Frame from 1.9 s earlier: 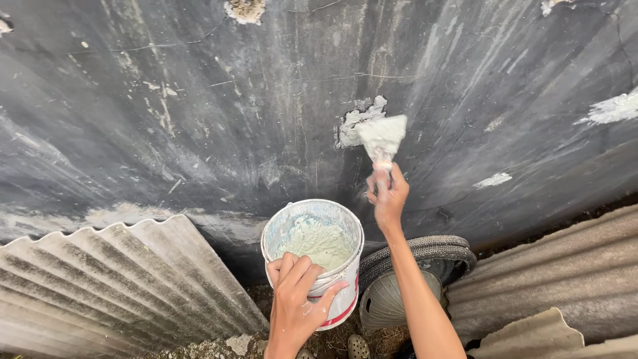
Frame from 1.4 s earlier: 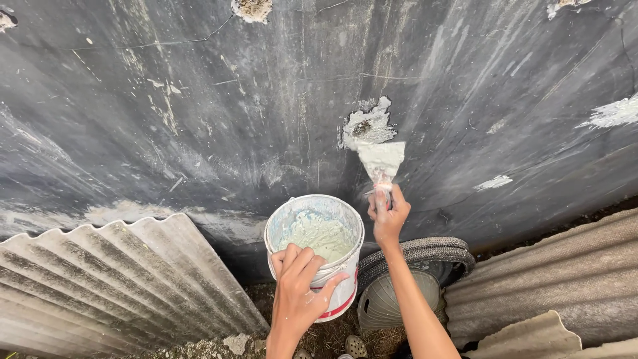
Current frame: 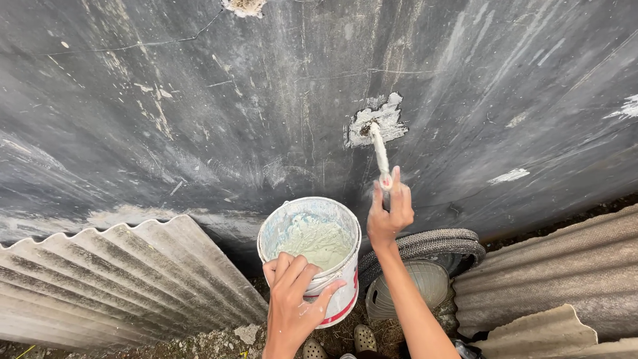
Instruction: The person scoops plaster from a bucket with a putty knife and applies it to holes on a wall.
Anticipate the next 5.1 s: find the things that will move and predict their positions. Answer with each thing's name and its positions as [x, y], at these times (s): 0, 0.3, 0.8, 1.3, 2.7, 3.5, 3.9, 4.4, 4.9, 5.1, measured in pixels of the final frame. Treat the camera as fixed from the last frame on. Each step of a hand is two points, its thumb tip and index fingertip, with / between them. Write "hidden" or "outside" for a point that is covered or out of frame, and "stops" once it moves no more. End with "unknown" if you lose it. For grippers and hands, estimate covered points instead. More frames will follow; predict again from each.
white plastic plaster bucket: [310, 252] [300, 258] [290, 265] [291, 270] [343, 335] [341, 328] [345, 317] [354, 335] [358, 320] [358, 321]
putty knife with red handle: [382, 160] [363, 164] [359, 164] [366, 172] [337, 319] [342, 318] [347, 326] [353, 321] [358, 308] [358, 312]
left hand: [343, 287]/[319, 280] [331, 295]/[308, 288] [321, 306]/[298, 301] [322, 309]/[298, 301] outside outside outside outside outside outside
right hand: [379, 182]/[396, 170] [365, 180]/[379, 164] [355, 183]/[356, 179] [361, 195]/[360, 193] [371, 327]/[368, 320] [371, 324]/[372, 320] [376, 326]/[377, 326] [379, 334]/[377, 323] [381, 316]/[380, 305] [381, 317]/[383, 308]

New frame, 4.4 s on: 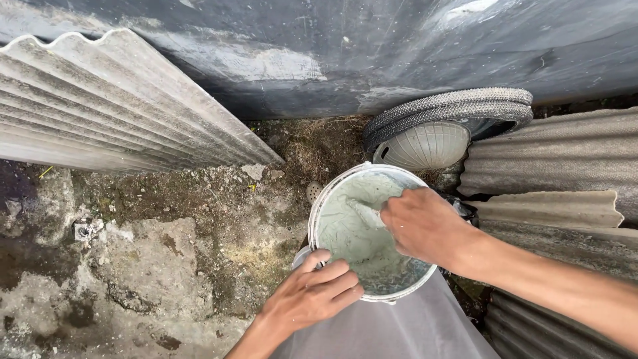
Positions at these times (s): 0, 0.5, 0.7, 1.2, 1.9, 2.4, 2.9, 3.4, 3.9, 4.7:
white plastic plaster bucket: [373, 232] [383, 219] [383, 222] [380, 222] [341, 209] [339, 192] [314, 180] [276, 151] [276, 149] [266, 163]
putty knife with red handle: [373, 214] [383, 204] [383, 208] [380, 221] [412, 214] [439, 161] [535, 28] outside outside outside
left hand: [347, 293]/[352, 293] [357, 281]/[360, 284] [355, 285]/[358, 287] [357, 287]/[361, 290] [344, 278]/[333, 273] [357, 261]/[340, 254] [357, 237]/[344, 230] [324, 196]/[286, 187] [317, 195]/[281, 185] [304, 218]/[263, 201]
right hand: [403, 233]/[402, 222] [411, 218]/[413, 205] [410, 218]/[416, 209] [408, 234]/[403, 232] [443, 234]/[442, 221] [468, 195]/[464, 182] [514, 86]/[505, 74] [455, 13]/outside [451, 44]/[472, 25] [481, 8]/outside

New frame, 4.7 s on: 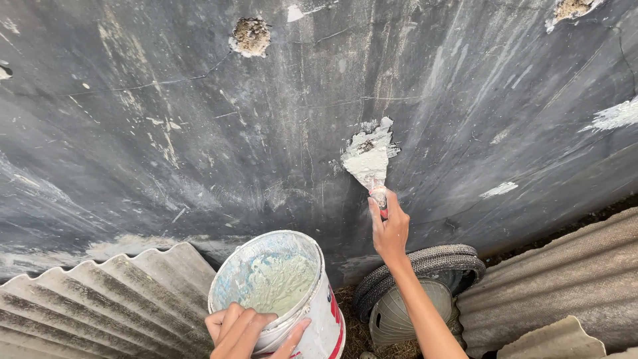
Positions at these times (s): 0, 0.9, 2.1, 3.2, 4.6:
white plastic plaster bucket: [274, 293] [283, 295] [274, 294] [283, 291] [337, 333]
putty knife with red handle: [373, 177] [379, 179] [352, 197] [358, 200] [407, 271]
left hand: [301, 328]/[274, 318] [310, 332]/[284, 324] [295, 334]/[269, 333] [306, 332]/[279, 332] outside
right hand: [372, 199]/[378, 192] [376, 199]/[376, 196] [352, 216]/[366, 207] [361, 223]/[372, 216] [426, 301]/[429, 295]

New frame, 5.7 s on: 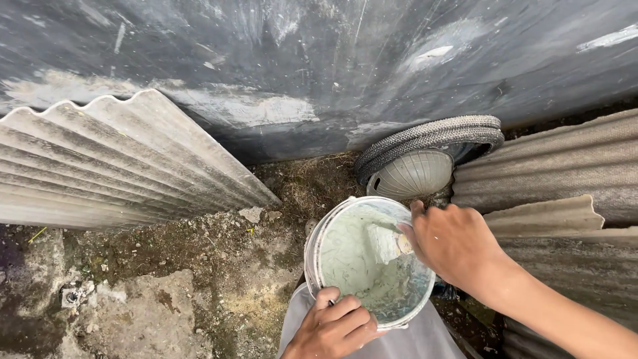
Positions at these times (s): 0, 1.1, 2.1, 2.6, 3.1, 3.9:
white plastic plaster bucket: [371, 263] [405, 242] [407, 250] [404, 248] [393, 246] [385, 228]
putty knife with red handle: [393, 243] [421, 259] [392, 231] [383, 231] [374, 229] [442, 189]
left hand: [371, 332]/[370, 329] [363, 225]/[353, 218] [355, 235]/[348, 232] [356, 236]/[347, 240] [340, 232]/[337, 234] [328, 212]/[321, 225]
right hand: [404, 231]/[424, 220] [448, 223]/[445, 208] [394, 234]/[418, 240] [383, 228]/[408, 235] [379, 234]/[400, 234] [424, 239]/[445, 213]

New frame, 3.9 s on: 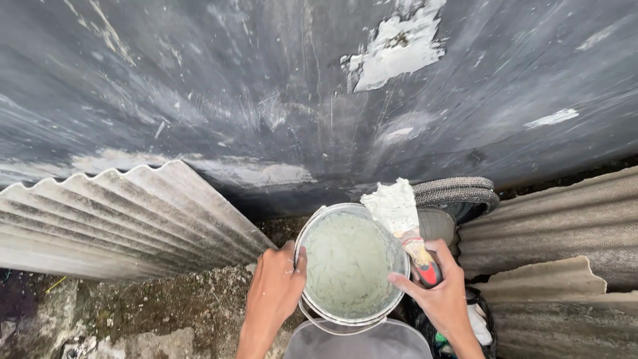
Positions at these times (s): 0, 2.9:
white plastic plaster bucket: [352, 264] [291, 239]
putty knife with red handle: [405, 229] [385, 116]
left hand: [300, 249]/[296, 262] [302, 293]/[290, 286]
right hand: [391, 276]/[409, 251] [373, 153]/[392, 144]

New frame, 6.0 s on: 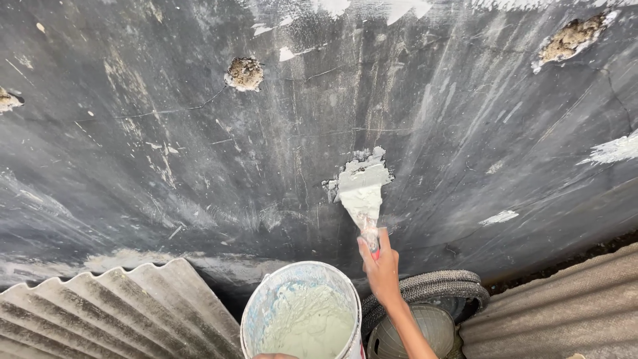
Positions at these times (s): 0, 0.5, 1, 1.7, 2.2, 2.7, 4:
white plastic plaster bucket: hidden hidden [303, 323] [289, 322] [311, 315] [324, 325] [321, 319]
putty knife with red handle: [366, 217] [370, 201] [357, 195] [359, 210] [365, 204] [373, 218] [382, 195]
right hand: [360, 242]/[365, 239] [362, 225]/[369, 226] [354, 220]/[358, 219] [352, 231]/[353, 233] [358, 228]/[355, 223] [382, 241]/[370, 236] [385, 213]/[377, 215]

